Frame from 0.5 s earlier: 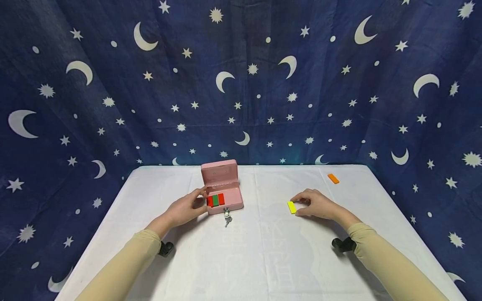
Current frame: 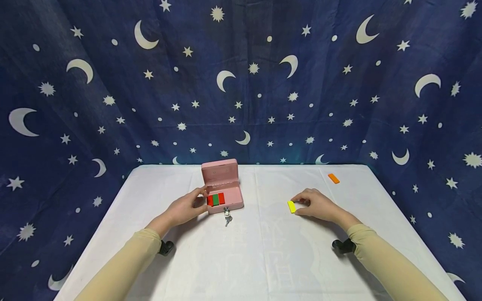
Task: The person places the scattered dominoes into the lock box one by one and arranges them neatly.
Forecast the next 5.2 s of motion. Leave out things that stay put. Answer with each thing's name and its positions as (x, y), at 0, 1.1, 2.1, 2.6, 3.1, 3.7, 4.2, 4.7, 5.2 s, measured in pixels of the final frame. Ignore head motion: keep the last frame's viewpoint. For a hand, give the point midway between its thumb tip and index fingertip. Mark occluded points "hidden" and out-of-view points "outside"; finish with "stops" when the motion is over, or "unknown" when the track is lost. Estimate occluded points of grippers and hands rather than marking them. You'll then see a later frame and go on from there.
yellow domino: (291, 207) (246, 189) (226, 195) stops
right hand: (296, 209) (249, 190) (231, 198) (229, 198) (229, 198) (237, 190) (276, 184) (314, 181) (334, 181)

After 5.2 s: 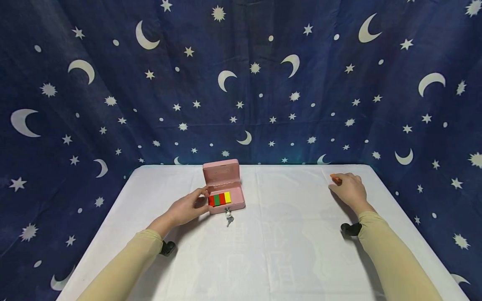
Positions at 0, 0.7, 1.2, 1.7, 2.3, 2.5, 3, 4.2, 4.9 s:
orange domino: (335, 178) (335, 180) (332, 180) (332, 180) (331, 181) (331, 181) (323, 181) (293, 181) (272, 186)
right hand: (336, 182) (344, 185) (339, 182) (337, 182) (337, 183) (337, 184) (328, 183) (297, 183) (276, 187)

